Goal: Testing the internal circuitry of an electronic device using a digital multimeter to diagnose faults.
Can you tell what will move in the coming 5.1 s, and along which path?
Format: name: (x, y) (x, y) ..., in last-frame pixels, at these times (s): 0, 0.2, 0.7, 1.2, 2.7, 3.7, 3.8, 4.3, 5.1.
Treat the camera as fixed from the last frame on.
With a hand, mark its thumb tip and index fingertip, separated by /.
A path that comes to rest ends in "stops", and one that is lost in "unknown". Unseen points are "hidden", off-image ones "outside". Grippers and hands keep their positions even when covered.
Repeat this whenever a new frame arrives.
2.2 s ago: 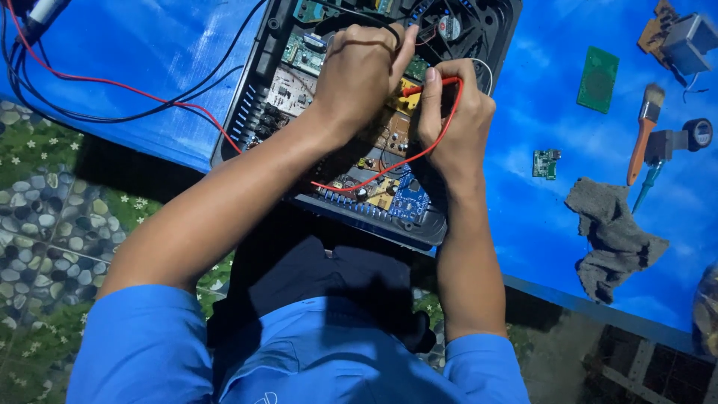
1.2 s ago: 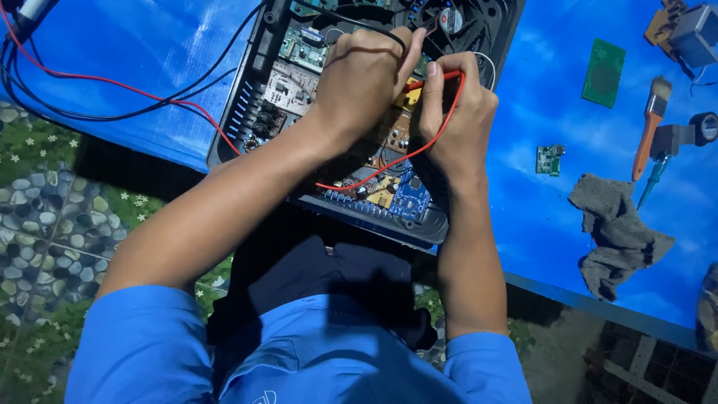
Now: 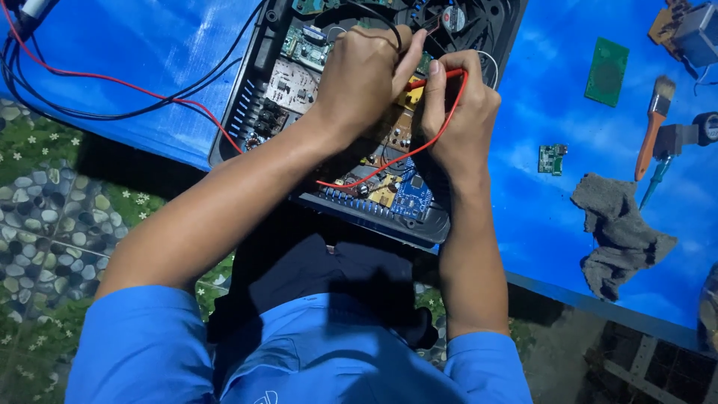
red multimeter probe: (424, 82) (424, 83) (425, 82) (424, 82) (423, 84) (437, 76) (437, 76) (431, 78) (430, 76)
left hand: (423, 37)/(392, 65) (422, 36)/(390, 63) (423, 35)/(393, 62) (420, 38)/(392, 67) (419, 35)/(389, 67) (421, 27)/(400, 53) (422, 26)/(399, 55) stops
right hand: (434, 63)/(435, 75) (435, 63)/(435, 75) (434, 64)/(436, 76) (435, 63)/(436, 75) (434, 64)/(435, 76) (452, 57)/(451, 70) (454, 57)/(453, 70) (446, 61)/(444, 72) (444, 59)/(442, 70)

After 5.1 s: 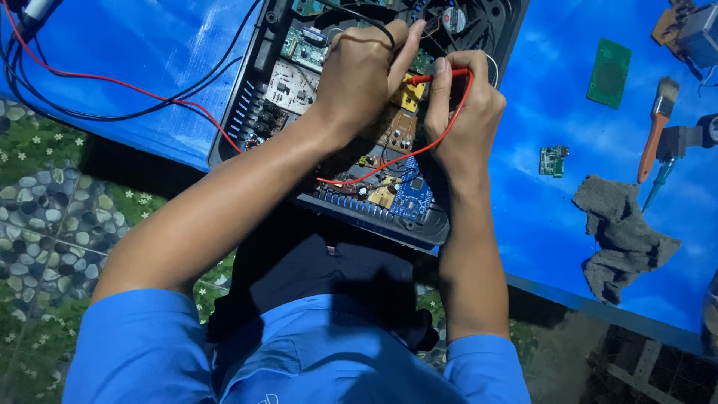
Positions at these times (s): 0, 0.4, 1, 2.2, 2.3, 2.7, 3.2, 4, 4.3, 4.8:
red multimeter probe: (429, 77) (429, 78) (430, 77) (435, 77) (434, 77) (433, 78) (432, 79) (431, 74) (378, 70) (266, 72)
black multimeter probe: (392, 44) (392, 44) (391, 44) (392, 44) (393, 45) (394, 46) (393, 46) (262, 10) (214, 47) (188, 61)
left hand: (421, 31)/(395, 60) (421, 32)/(394, 59) (422, 32)/(394, 59) (423, 34)/(400, 57) (423, 33)/(402, 57) (424, 35)/(401, 58) (424, 33)/(401, 58) outside/(278, 27) outside/(189, 72) (200, 11)/(198, 76)
right hand: (442, 61)/(441, 72) (441, 62)/(440, 73) (441, 62)/(441, 72) (449, 61)/(447, 72) (447, 61)/(446, 72) (445, 61)/(444, 72) (445, 62)/(444, 72) (448, 60)/(443, 72) (393, 55)/(390, 62) (268, 57)/(274, 57)

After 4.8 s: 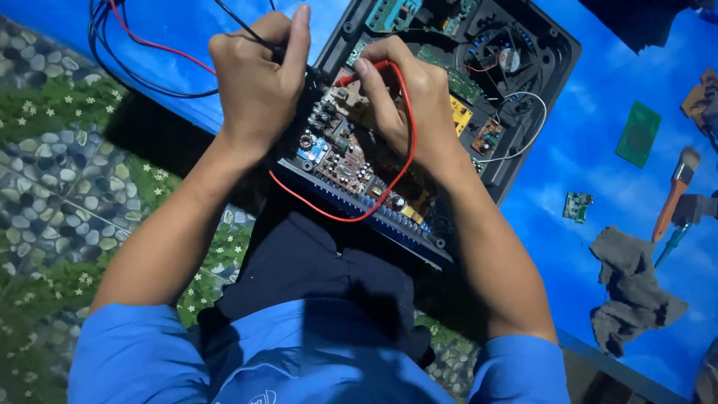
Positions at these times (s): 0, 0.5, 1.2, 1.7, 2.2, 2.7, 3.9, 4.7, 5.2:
red multimeter probe: (352, 77) (356, 76) (359, 75) (359, 77) (370, 75) (369, 78) (356, 76) (353, 76) (375, 73)
black multimeter probe: (280, 54) (285, 56) (295, 55) (286, 67) (299, 60) (296, 64) (289, 63) (292, 63) (315, 52)
left hand: (305, 12)/(284, 68) (314, 20)/(293, 74) (320, 21)/(294, 70) (310, 22)/(307, 71) (325, 21)/(315, 71) (324, 26)/(316, 76) (321, 26)/(314, 73) (322, 28)/(302, 81) (347, 18)/(324, 63)
right hand: (359, 64)/(362, 65) (366, 62)/(368, 64) (368, 65)/(369, 63) (362, 70)/(358, 60) (372, 67)/(371, 60) (372, 72)/(369, 63) (359, 67)/(358, 65) (362, 67)/(362, 65) (385, 61)/(384, 66)

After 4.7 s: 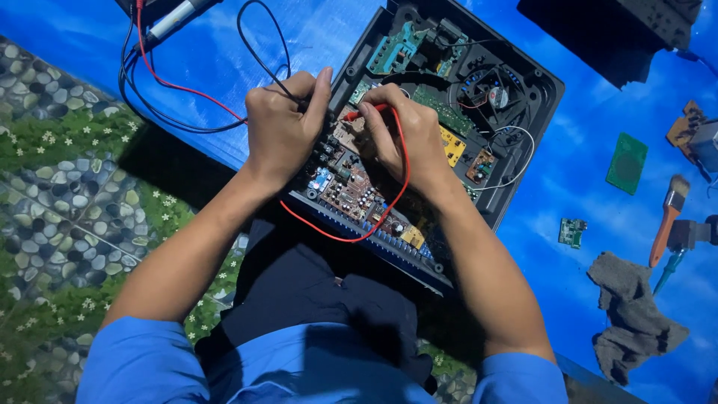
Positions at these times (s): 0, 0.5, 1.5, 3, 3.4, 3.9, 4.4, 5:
red multimeter probe: (356, 114) (375, 111) (367, 114) stops
black multimeter probe: (302, 104) (322, 95) (316, 93) (318, 95) stops
left hand: (328, 75)/(310, 119) (350, 66)/(330, 103) (344, 66)/(323, 107) (345, 67)/(327, 106) (347, 68)/(327, 106) (345, 68)/(322, 106) stops
right hand: (363, 106)/(364, 104) (384, 101)/(383, 105) (375, 104)/(377, 107) stops

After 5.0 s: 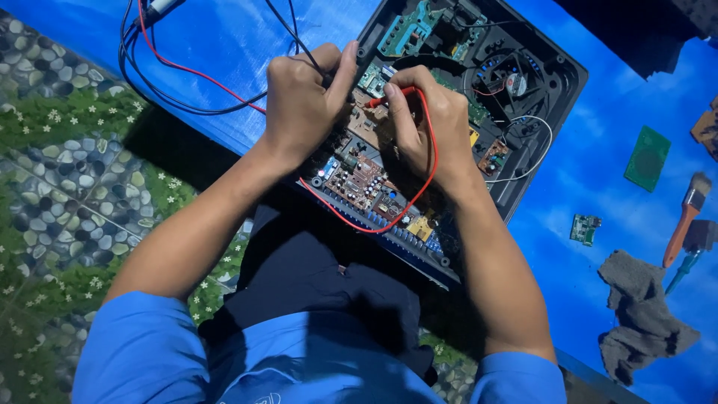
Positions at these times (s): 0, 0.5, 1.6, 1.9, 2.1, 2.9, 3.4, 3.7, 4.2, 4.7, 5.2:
red multimeter probe: (379, 101) (379, 102) (366, 108) stops
black multimeter probe: (325, 80) (325, 77) (309, 103) stops
left hand: (355, 49)/(329, 93) (356, 48)/(328, 91) (337, 68)/(314, 115) (338, 69)/(314, 112) (338, 69)/(315, 111) (338, 68)/(314, 112) (339, 65)/(316, 113) (341, 67)/(316, 114) (341, 69)/(321, 111) (343, 71)/(321, 111) (342, 69)/(315, 113)
right hand: (388, 87)/(390, 90) (388, 87)/(389, 91) (376, 97)/(377, 98) stops

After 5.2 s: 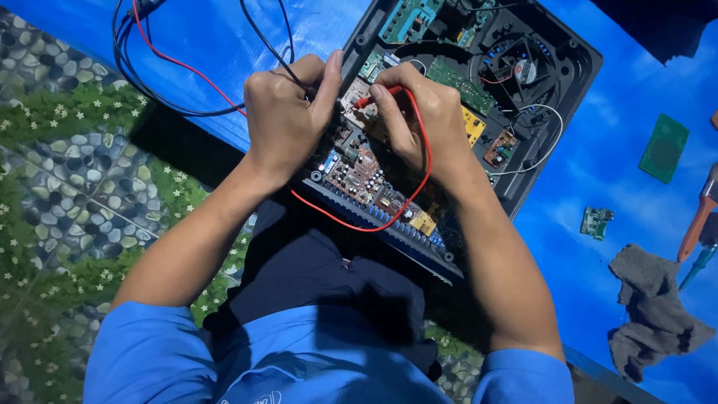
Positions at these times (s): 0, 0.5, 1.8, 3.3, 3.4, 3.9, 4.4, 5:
red multimeter probe: (367, 101) (376, 101) (379, 107) (398, 91) stops
black multimeter probe: (310, 93) (311, 97) (325, 103) (341, 73) stops
left hand: (338, 58)/(312, 105) (341, 62)/(319, 106) (358, 71)/(335, 112) (373, 43)/(351, 83) stops
right hand: (374, 88)/(377, 91) (386, 87)/(389, 89) (387, 91)/(391, 94) (410, 72)/(410, 77) (407, 73)/(409, 76) stops

